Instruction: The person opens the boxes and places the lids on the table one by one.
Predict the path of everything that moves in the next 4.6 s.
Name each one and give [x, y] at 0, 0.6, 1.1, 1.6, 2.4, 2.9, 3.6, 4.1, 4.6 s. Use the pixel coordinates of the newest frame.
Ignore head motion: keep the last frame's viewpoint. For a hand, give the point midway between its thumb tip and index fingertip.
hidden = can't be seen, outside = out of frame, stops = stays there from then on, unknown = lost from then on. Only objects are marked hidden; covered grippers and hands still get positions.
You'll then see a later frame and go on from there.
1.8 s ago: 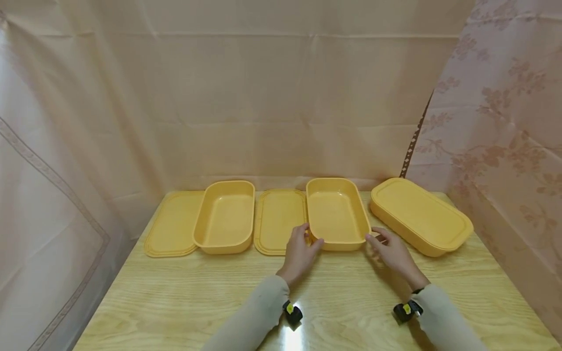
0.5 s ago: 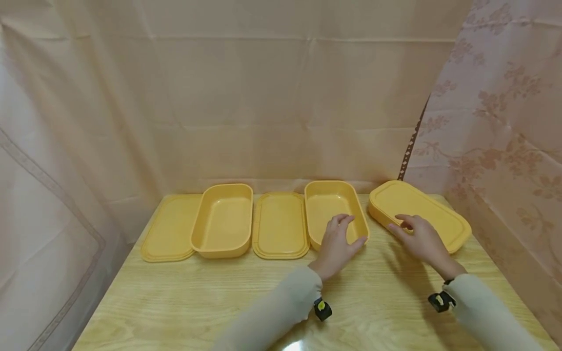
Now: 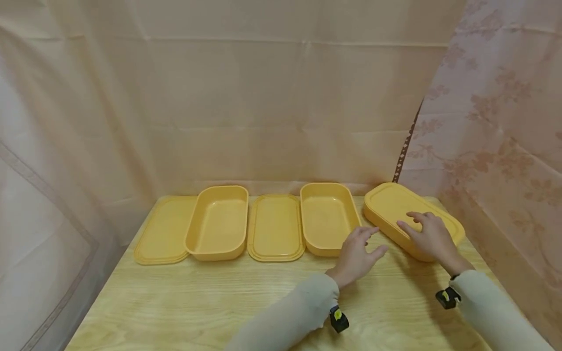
yellow plastic box: [409, 228] [408, 229] [406, 229] [407, 228] [405, 232] [404, 235] [402, 235] [397, 232] [395, 229]
yellow plastic lid: [413, 216] [410, 217] [409, 218] [409, 217] [408, 222] [406, 226] [403, 226] [398, 223] [395, 221]
left hand: [386, 236] [398, 249] [400, 253] [398, 254] [396, 253] [395, 249] [391, 249] [381, 244] [378, 240]
right hand: [403, 218] [422, 216] [436, 215] [441, 217] [446, 225] [445, 234] [442, 235] [433, 234] [430, 232]

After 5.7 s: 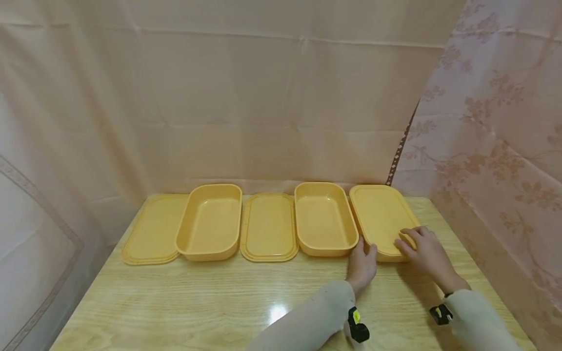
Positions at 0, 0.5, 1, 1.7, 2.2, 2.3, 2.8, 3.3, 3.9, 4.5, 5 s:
yellow plastic lid: [386, 219] [387, 219] [388, 219] [389, 219] [388, 219] [388, 219] [388, 218] [389, 215] [393, 212] [405, 205] [421, 206]
right hand: [400, 235] [390, 247] [389, 251] [388, 254] [384, 252] [383, 252] [389, 252] [392, 248] [404, 245] [427, 234] [446, 232]

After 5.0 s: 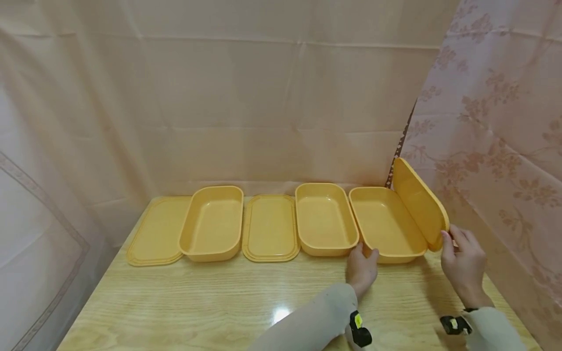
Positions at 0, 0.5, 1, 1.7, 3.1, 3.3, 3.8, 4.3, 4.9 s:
yellow plastic lid: [420, 204] [431, 203] [438, 207] [440, 214] [440, 227] [438, 228] [434, 227] [429, 227] [428, 227]
right hand: [445, 229] [462, 226] [472, 228] [471, 235] [469, 257] [466, 260] [465, 259] stops

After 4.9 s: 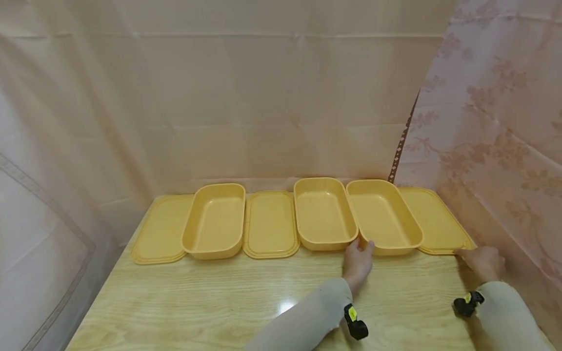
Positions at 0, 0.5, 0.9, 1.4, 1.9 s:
right hand: [467, 255] [451, 254] [443, 247] [433, 240] [428, 237]

